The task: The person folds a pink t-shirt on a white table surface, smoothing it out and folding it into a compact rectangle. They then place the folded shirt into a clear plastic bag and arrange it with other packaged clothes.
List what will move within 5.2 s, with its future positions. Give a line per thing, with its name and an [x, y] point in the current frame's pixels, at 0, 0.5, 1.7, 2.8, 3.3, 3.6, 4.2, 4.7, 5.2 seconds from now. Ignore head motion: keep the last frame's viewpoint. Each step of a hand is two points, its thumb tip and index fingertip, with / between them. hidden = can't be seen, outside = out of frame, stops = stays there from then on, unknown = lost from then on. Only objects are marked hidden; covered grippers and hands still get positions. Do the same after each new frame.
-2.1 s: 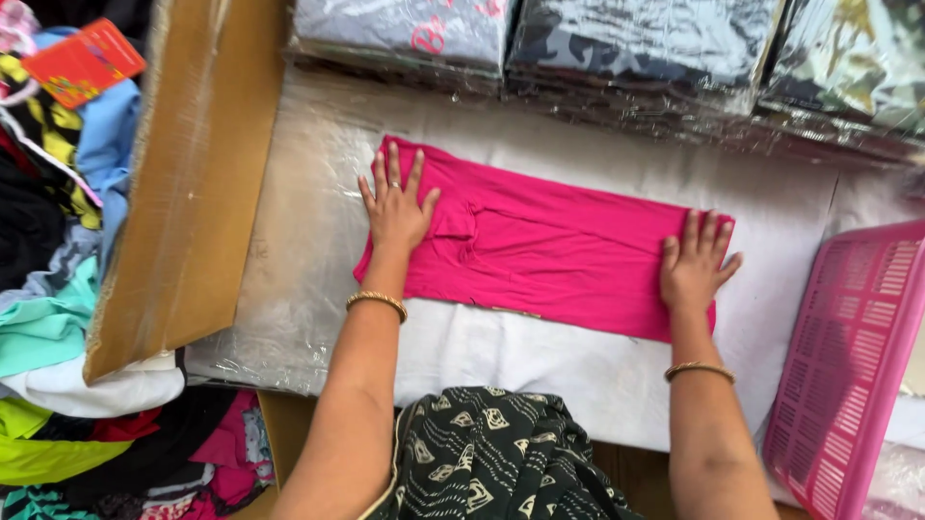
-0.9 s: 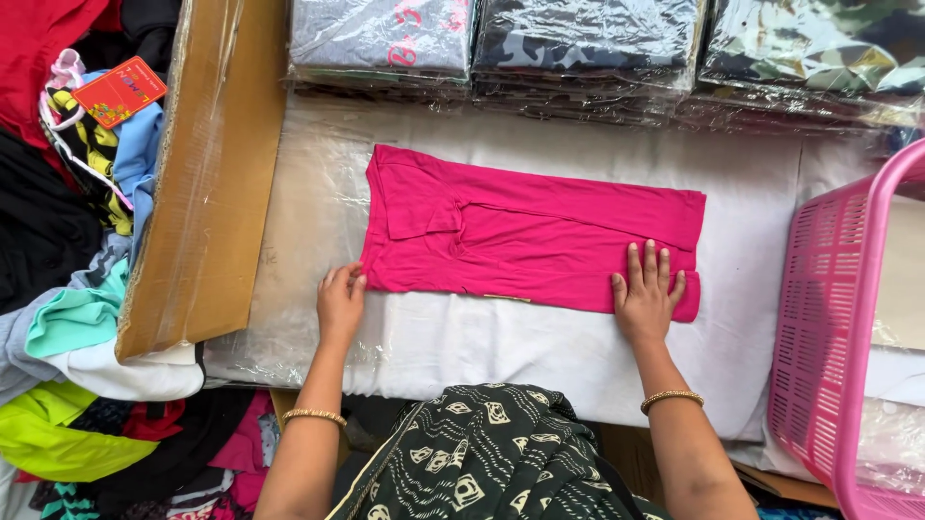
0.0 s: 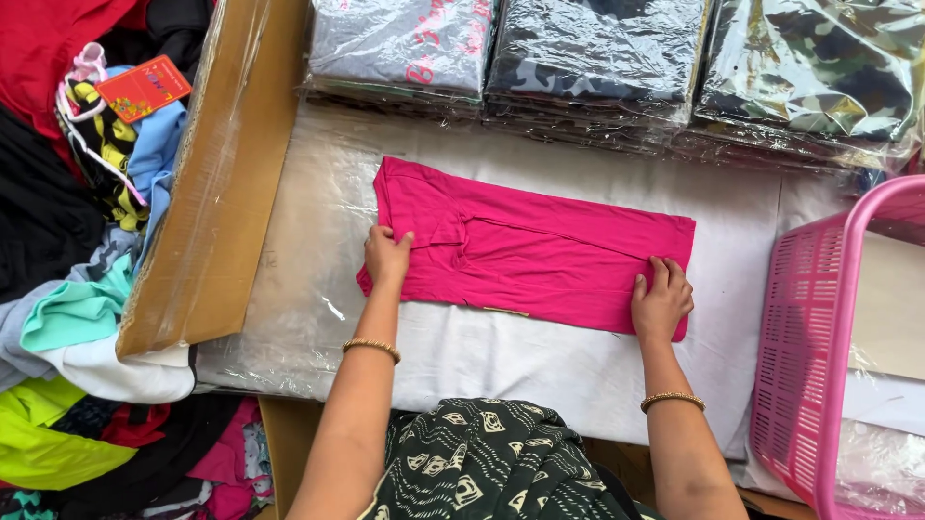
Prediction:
pink t-shirt: [528, 251] [532, 253] [538, 256] [525, 250] [531, 242] [531, 247] [510, 251] [511, 263] [493, 256]
left hand: [411, 235]/[390, 233] [400, 224]/[389, 226] [421, 250]/[424, 241] [447, 197]/[428, 166] [491, 247]/[483, 210] [518, 320]/[519, 285] [573, 334]/[586, 300] [621, 357]/[639, 339] [623, 345]/[625, 339]
right hand: [639, 278]/[653, 259] [642, 276]/[656, 257] [645, 276]/[659, 257] [666, 228]/[686, 208] [685, 262]/[712, 267] [679, 252]/[694, 257] [675, 276]/[666, 273] [636, 264]/[643, 235] [636, 234]/[650, 231]

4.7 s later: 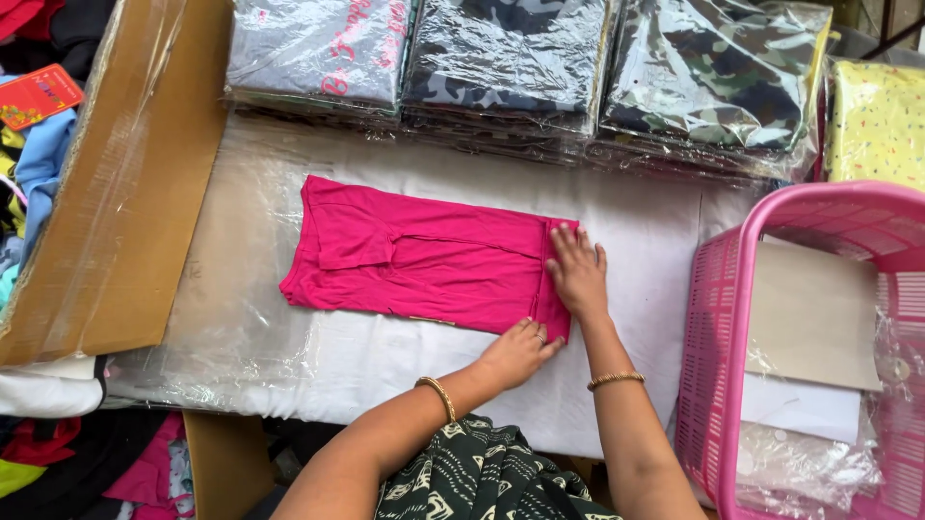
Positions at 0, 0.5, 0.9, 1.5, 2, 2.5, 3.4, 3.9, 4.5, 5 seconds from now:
pink t-shirt: [431, 260] [416, 256] [379, 245] [353, 228] [347, 226] [408, 237] [467, 273] [470, 270] [469, 257] [460, 267]
left hand: [541, 354]/[559, 336] [546, 342]/[548, 337] [451, 289]/[442, 276] [320, 265]/[311, 265] [328, 266]/[315, 272] [339, 231]/[339, 202] [400, 325]/[413, 313] [451, 298]/[443, 274] [476, 260]/[468, 209] [474, 251]/[476, 216]
right hand: [550, 259]/[555, 231] [558, 233]/[572, 230] [496, 194]/[498, 184] [348, 168]/[348, 156] [338, 164]/[334, 148] [518, 223]/[521, 205] [536, 343]/[518, 328] [519, 279]/[521, 269] [530, 231]/[534, 237] [487, 237]/[506, 205]

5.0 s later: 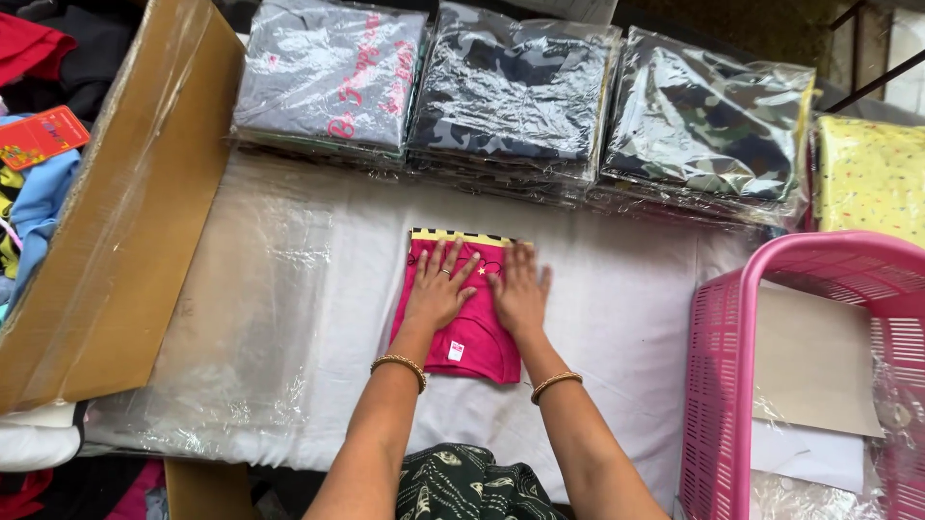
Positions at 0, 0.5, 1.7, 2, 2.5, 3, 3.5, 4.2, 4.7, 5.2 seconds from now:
pink t-shirt: [462, 305] [472, 299] [472, 304] [466, 311] [466, 311] [466, 311] [458, 312] [474, 312] [495, 327] [595, 331]
clear plastic bag: [246, 315] [246, 315] [246, 315] [246, 315] [246, 315] [246, 315] [246, 315] [246, 315] [260, 316] [426, 318]
left hand: [476, 288]/[477, 253] [474, 285]/[461, 241] [422, 350]/[414, 349] [394, 383]/[391, 348] [361, 436]/[354, 392] [389, 395]/[386, 361] [427, 339]/[420, 326] [307, 340]/[277, 315] [280, 327]/[287, 309] [444, 351]/[461, 335]
right hand: [489, 273]/[506, 242] [499, 275]/[523, 245] [529, 345]/[535, 332] [535, 374]/[550, 354] [620, 452]/[653, 434] [606, 403]/[620, 388] [505, 325]/[523, 315] [474, 317]/[480, 312] [502, 320]/[505, 310] [598, 325]/[605, 318]

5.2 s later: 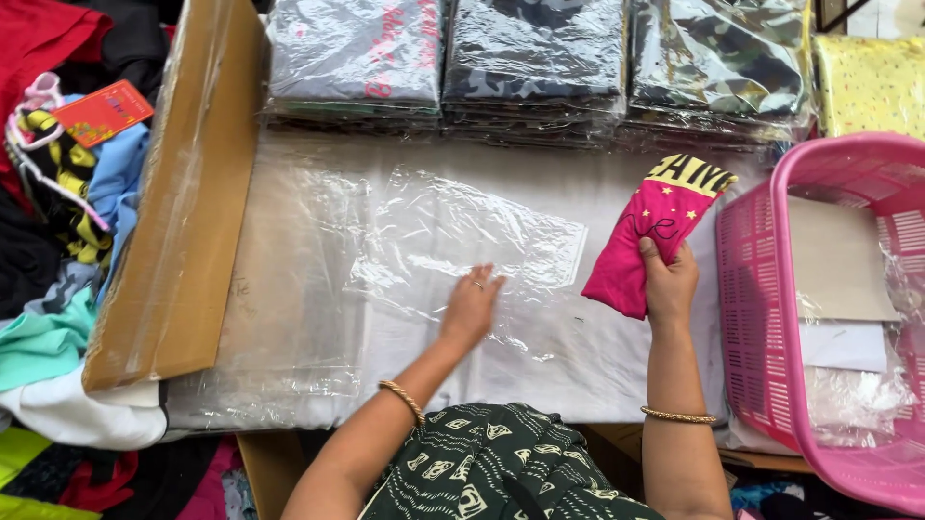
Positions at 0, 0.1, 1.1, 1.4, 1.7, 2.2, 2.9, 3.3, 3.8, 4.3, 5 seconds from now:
pink t-shirt: [650, 235] [654, 237] [532, 314] [527, 317] [521, 320] [596, 236] [542, 237] [546, 246] [525, 258] [543, 267] [526, 262]
clear plastic bag: [470, 264] [472, 262] [449, 241] [471, 245] [480, 249] [606, 218] [550, 242] [545, 264] [535, 272] [544, 268] [532, 267]
left hand: [490, 294]/[503, 278] [518, 306]/[516, 280] [472, 304]/[487, 291] [481, 309]/[506, 277] [509, 329]/[547, 298] [543, 350]/[527, 280] [546, 334]/[572, 305] [556, 351]/[581, 323] [540, 349]/[566, 318] [535, 357]/[564, 329] [536, 364]/[553, 342]
right hand: [645, 237]/[649, 232] [643, 240]/[647, 234] [565, 343]/[543, 331] [557, 344]/[534, 334] [522, 316]/[516, 299] [571, 270]/[578, 252] [543, 278]/[539, 266] [550, 276]/[544, 262] [543, 277]/[540, 267] [537, 297]/[556, 262] [485, 277]/[490, 244]

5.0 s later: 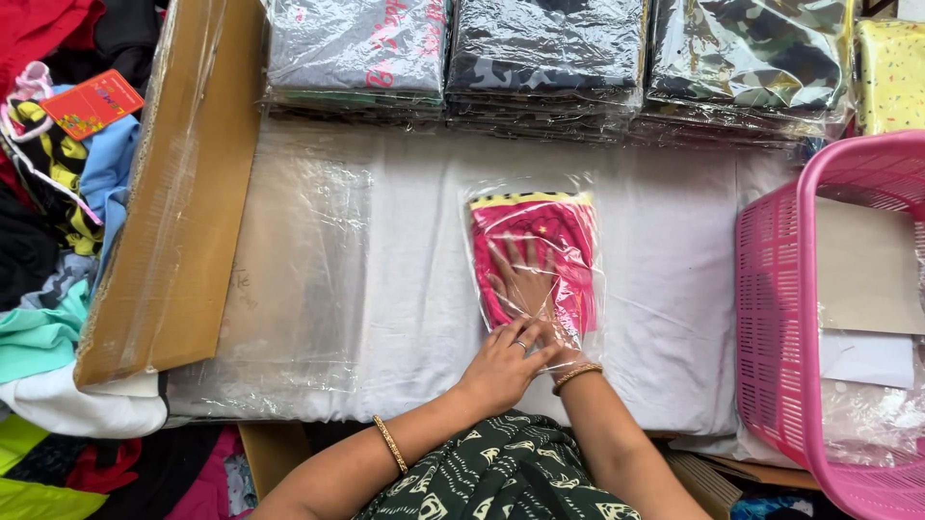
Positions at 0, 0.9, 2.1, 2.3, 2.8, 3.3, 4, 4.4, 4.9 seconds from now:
pink t-shirt: [533, 260] [533, 250] [541, 263] [543, 261] [524, 244] [518, 225] [526, 231] [526, 229] [531, 245]
clear plastic bag: [535, 272] [532, 268] [542, 281] [549, 278] [527, 267] [520, 245] [527, 256] [527, 256] [530, 246]
left hand: [538, 367]/[556, 345] [543, 399]/[564, 357] [504, 320]/[485, 323] [509, 316]/[487, 323] [529, 305]/[511, 277] [512, 314]/[501, 276] [473, 311]/[465, 273] [450, 325]/[478, 305] [465, 316]/[463, 290]
right hand: [492, 272]/[499, 239] [520, 285]/[526, 252] [538, 417]/[524, 408] [566, 350]/[565, 345] [543, 291]/[539, 259] [613, 281]/[581, 282] [591, 306]/[594, 301] [594, 336]/[568, 313] [582, 314]/[580, 309]

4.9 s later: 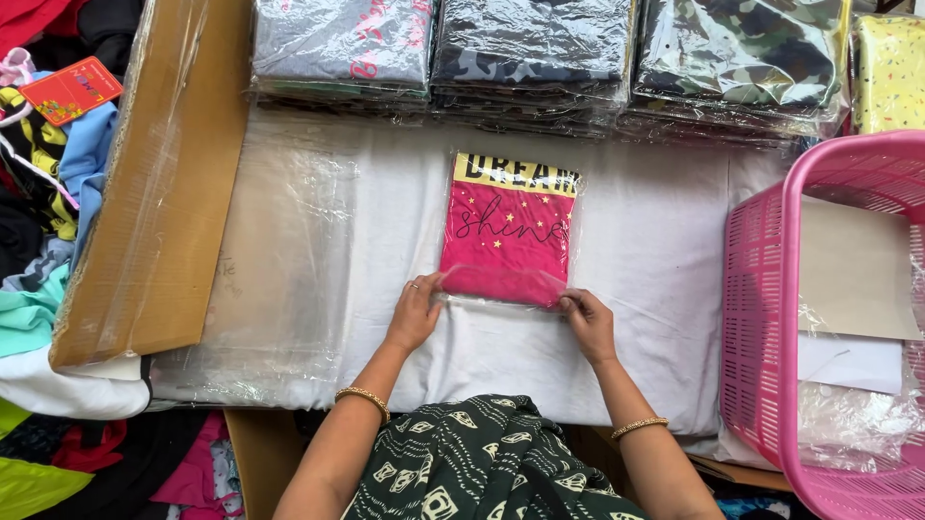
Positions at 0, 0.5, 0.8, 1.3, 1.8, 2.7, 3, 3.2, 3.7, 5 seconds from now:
pink t-shirt: [510, 230] [508, 234] [509, 235] [510, 237] [511, 237] [509, 233] [509, 230] [508, 240] [506, 225] [484, 267]
clear plastic bag: [510, 231] [508, 234] [509, 235] [510, 237] [511, 237] [510, 236] [509, 232] [508, 240] [506, 225] [484, 267]
left hand: [441, 300]/[440, 274] [441, 270]/[434, 274] [441, 270]/[433, 275] [440, 274]/[436, 276] [512, 303]/[520, 271] [494, 274]/[489, 236] [493, 269]/[489, 233] [475, 270]/[477, 238] [490, 286]/[502, 263] [424, 270]/[402, 247]
right hand: [561, 301]/[559, 295] [567, 281]/[564, 285] [565, 274]/[564, 287] [572, 279]/[572, 285] [568, 274]/[573, 282] [519, 261]/[531, 229] [519, 261]/[530, 229] [532, 266]/[545, 235] [545, 278]/[552, 254] [529, 301]/[551, 271]

